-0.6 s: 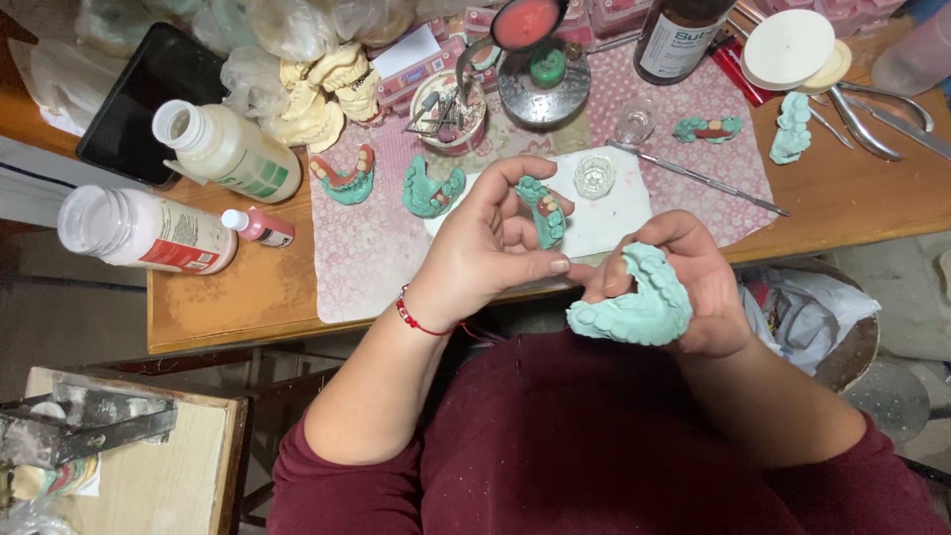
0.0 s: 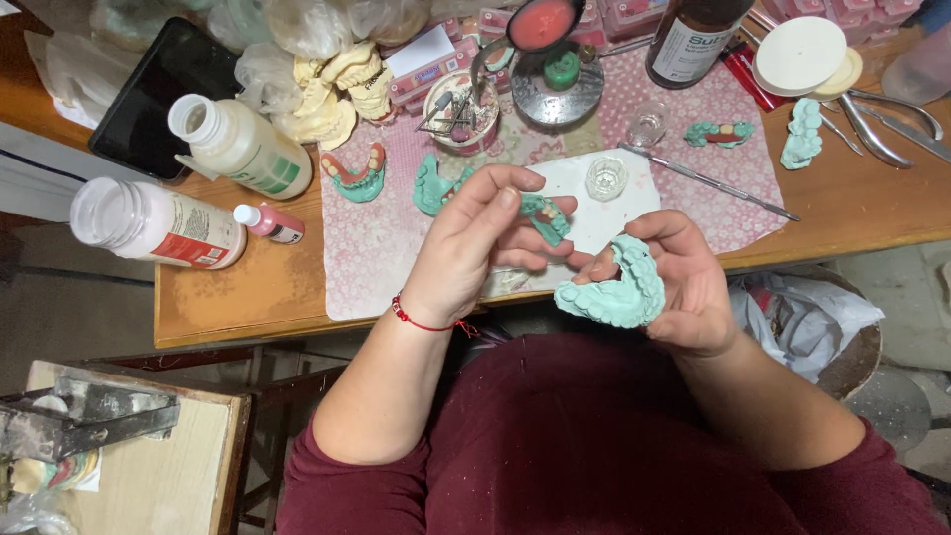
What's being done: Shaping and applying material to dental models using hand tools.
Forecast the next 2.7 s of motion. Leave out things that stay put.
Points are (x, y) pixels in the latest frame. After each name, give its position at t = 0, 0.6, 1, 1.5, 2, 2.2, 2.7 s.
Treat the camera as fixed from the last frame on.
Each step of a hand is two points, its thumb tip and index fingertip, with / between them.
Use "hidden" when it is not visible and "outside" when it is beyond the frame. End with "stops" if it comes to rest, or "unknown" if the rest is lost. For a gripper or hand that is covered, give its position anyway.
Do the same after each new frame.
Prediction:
green dental model with false teeth: (544, 217) (549, 233) (560, 219) (560, 203) (564, 210) (566, 212) (572, 215)
light green full-arch dental model: (618, 291) (597, 271) (588, 248) (575, 234) stops
left hand: (511, 193)/(537, 182) (533, 261)/(550, 177) (550, 267)/(560, 173) (556, 240)/(557, 173) (551, 249)/(558, 188) (553, 251)/(561, 192) (562, 254)/(573, 199)
right hand: (651, 342)/(636, 229) (599, 324)/(621, 214) (570, 295)/(612, 195) (553, 278)/(597, 192) (545, 281)/(598, 197) stops

